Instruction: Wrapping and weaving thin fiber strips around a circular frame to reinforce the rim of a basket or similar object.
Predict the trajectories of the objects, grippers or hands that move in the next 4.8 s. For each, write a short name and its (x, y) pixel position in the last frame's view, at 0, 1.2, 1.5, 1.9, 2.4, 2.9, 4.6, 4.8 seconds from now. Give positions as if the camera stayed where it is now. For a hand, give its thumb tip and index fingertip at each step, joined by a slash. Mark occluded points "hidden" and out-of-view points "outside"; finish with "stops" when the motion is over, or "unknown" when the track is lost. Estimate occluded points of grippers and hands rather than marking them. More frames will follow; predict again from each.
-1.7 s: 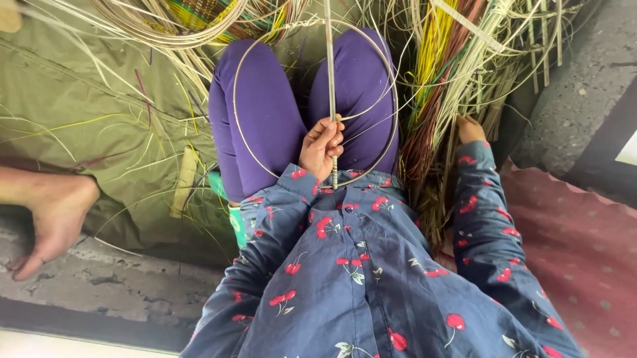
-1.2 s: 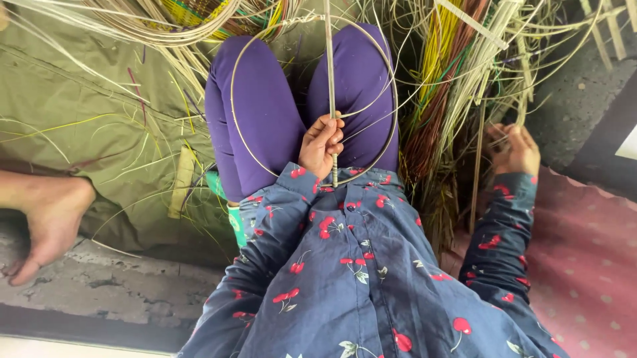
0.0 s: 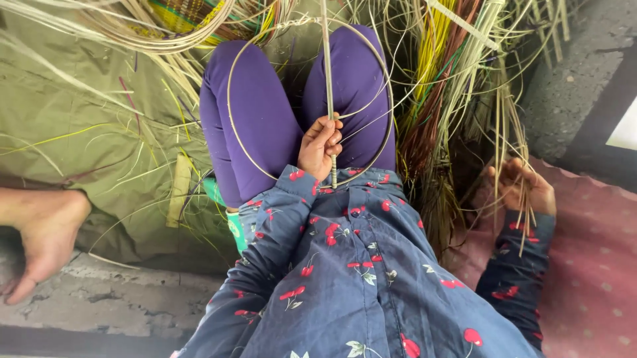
bunch of pale cane strips: (510, 129) (543, 167) (480, 13) (529, 82) (542, 14) hidden hidden hidden
cane stick frame with tangled fibers: (463, 25) (463, 25) (424, 17) (474, 38) (479, 14) outside (482, 58) (482, 58)
right hand: (525, 170)/(519, 162) (611, 170)/(596, 170) (457, 60)/(476, 55) (501, 117)/(500, 130) (485, 71)/(482, 72) outside unknown

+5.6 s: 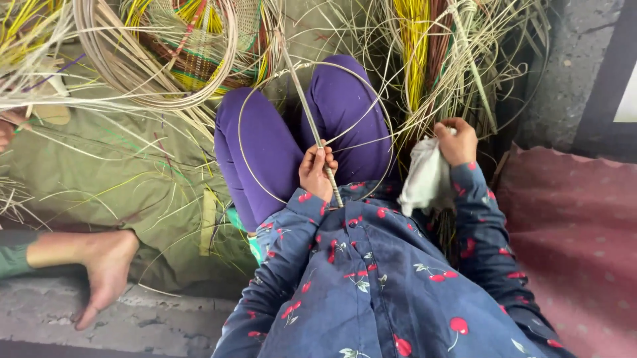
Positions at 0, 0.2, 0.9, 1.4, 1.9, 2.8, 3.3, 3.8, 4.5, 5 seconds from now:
cane hoop frame with central stick: (317, 135) (318, 133) (317, 122) stops
white cloth: (426, 177) (420, 161) (437, 219) (376, 195) (359, 162) (330, 129) (340, 132) (361, 128) (378, 113) (347, 115)
flat cane strip: hidden hidden (539, 83) (444, 97) (338, 67) (340, 163) (416, 91) (339, 208) (249, 86) (334, 122)
left hand: (322, 148)/(324, 140) (325, 150)/(326, 142) (366, 168)/(367, 161) (351, 163)/(355, 150) (312, 146)/(327, 147) (325, 183)/(335, 198) (363, 153)/(366, 176) (339, 218)/(322, 243) (282, 108)/(292, 97) (349, 151)/(347, 143)
right hand: (436, 126)/(440, 122) (431, 119)/(434, 115) (432, 184)/(430, 184) (374, 148)/(374, 149) (386, 138)/(379, 130) (361, 110)/(367, 100) (369, 126)/(377, 119) (403, 113)/(404, 98) (425, 119)/(427, 90) (384, 102)/(386, 80)

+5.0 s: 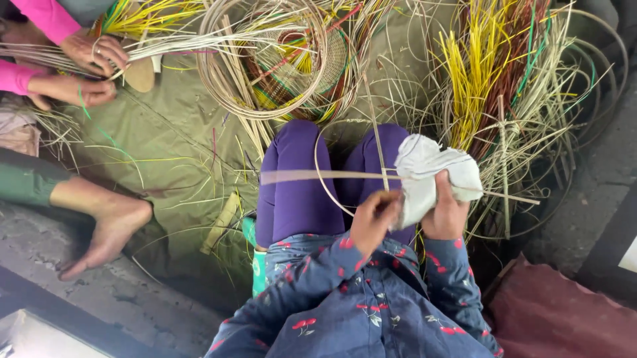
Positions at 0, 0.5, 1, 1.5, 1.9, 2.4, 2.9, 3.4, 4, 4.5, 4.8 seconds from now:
cane hoop frame with central stick: (383, 171) (383, 171) (383, 171) (383, 171) (383, 171) (378, 172) (364, 171) (348, 179) (338, 180) (358, 180) (361, 179)
white cloth: (433, 174) (427, 192) (422, 209) (608, 262) (464, 260) stops
flat cane strip: (393, 177) (387, 214) (392, 230) (396, 186) (493, 168) (449, 162) (399, 176) (442, 145) (416, 175) (357, 177) (354, 179)
thin binding fiber strip: (409, 175) (409, 175) (409, 175) (409, 175) (409, 175) (398, 172) (408, 177) (395, 184) (385, 186) (382, 201) (400, 176)
left hand: (402, 205)/(401, 197) (383, 209)/(380, 215) (381, 236)/(383, 241) (328, 225)/(335, 231) (400, 218)/(409, 219) (386, 177)/(373, 178) (380, 193)/(375, 197) (365, 194)/(363, 197) (359, 204)/(363, 203) (370, 208)/(374, 205) (369, 205)/(372, 200)
right hand: (443, 176)/(449, 161) (420, 202)/(432, 177) (421, 209)/(439, 200) (630, 253)/(614, 262) (488, 249)/(492, 229) (451, 213)/(448, 213) (400, 227)/(412, 214) (434, 198)/(433, 203) (433, 191)/(425, 181) (397, 200)/(385, 195) (397, 195)/(381, 188)

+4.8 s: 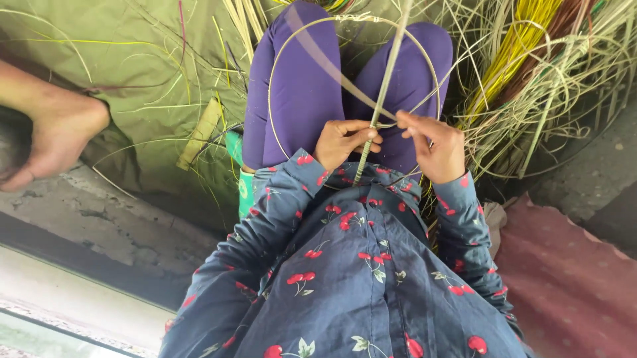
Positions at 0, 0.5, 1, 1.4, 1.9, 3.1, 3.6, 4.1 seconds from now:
flat cane strip: (363, 97) (420, 93) (363, 129) (364, 130) (365, 128) (362, 123) (367, 129) (370, 131)
thin binding fiber strip: (423, 100) (437, 101) (441, 81) (439, 76) (441, 75) (473, 78) (439, 116) (444, 80)
left hand: (374, 133)/(377, 127) (370, 134)/(375, 124) (375, 137)/(378, 127) (376, 131)/(379, 125) (375, 129)/(377, 124) (377, 129)/(377, 128) (387, 133)/(386, 137) (375, 138)/(382, 127)
right hand: (414, 125)/(398, 114) (428, 130)/(423, 120) (411, 120)/(394, 127) (409, 114)/(392, 124) (405, 117)/(390, 125) (385, 122)/(391, 129) (359, 146)/(356, 142) (350, 175)/(347, 170)

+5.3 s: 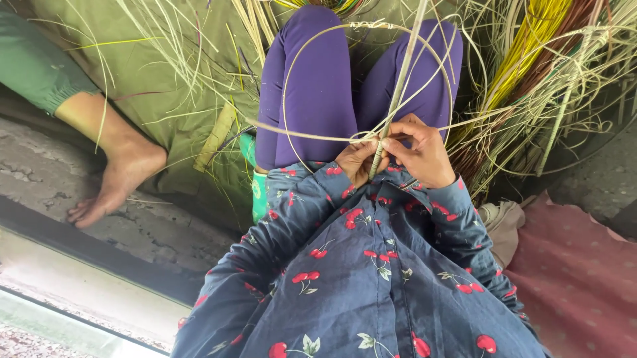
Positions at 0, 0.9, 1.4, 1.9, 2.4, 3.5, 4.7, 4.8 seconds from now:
cane hoop frame with central stick: (390, 103) (387, 101) (387, 95) (405, 74) (370, 95) (364, 96) (375, 97) (369, 99)
flat cane strip: (368, 139) (373, 132) (304, 106) (334, 115) (362, 123) (358, 122) (366, 130) (365, 131)
thin binding fiber strip: (423, 87) (420, 59) (326, 76) (270, 29) hidden (428, 57) (439, 61) (438, 61)
left hand: (375, 142)/(380, 142) (375, 135)/(377, 134) (377, 135)/(381, 135) (378, 134)/(380, 138) (362, 124)/(363, 118) (359, 123)/(360, 120) stops
right hand: (384, 141)/(384, 132) (383, 130)/(399, 85) (296, 127)/(300, 123) (242, 73)/(235, 64) unknown

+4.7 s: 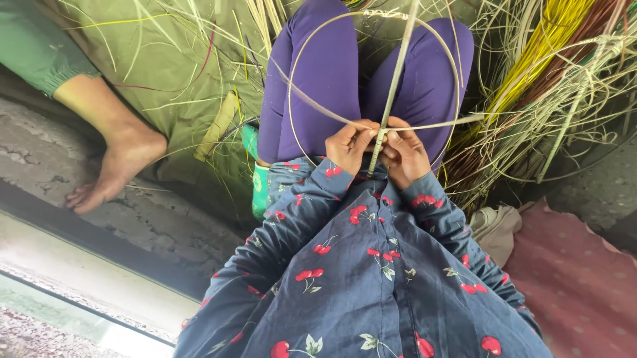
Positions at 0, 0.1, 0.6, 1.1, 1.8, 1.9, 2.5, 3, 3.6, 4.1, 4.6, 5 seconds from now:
cane hoop frame with central stick: (388, 97) (382, 99) (392, 100) (391, 97) (397, 98) (400, 98) (383, 99) (377, 99) (371, 97) (373, 95) stops
flat cane strip: (376, 130) (376, 131) (378, 128) (382, 124) (384, 126) (385, 127) (372, 123) (372, 121) stops
thin binding fiber strip: (458, 65) (457, 65) (456, 65) (457, 61) (377, 106) (375, 107) (364, 99) (408, 100) (401, 111) (459, 88) (466, 109) (448, 67)
left hand: (374, 130)/(376, 123) (371, 127)/(373, 122) (377, 132)/(380, 127) (378, 125)/(376, 128) (381, 128)/(381, 132) (384, 130)/(387, 129) (371, 126)/(372, 121) (371, 121)/(378, 115) (366, 116)/(371, 115) stops
right hand: (392, 132)/(388, 126) (389, 133)/(387, 126) (390, 128)/(388, 124) (389, 126)/(387, 123) (374, 99)/(370, 96) (365, 93)/(363, 91) (377, 121)/(378, 111) (486, 124)/(479, 110) (408, 100)/(414, 81) (383, 119)/(381, 117) (393, 109)/(393, 114) (392, 114)/(389, 113)

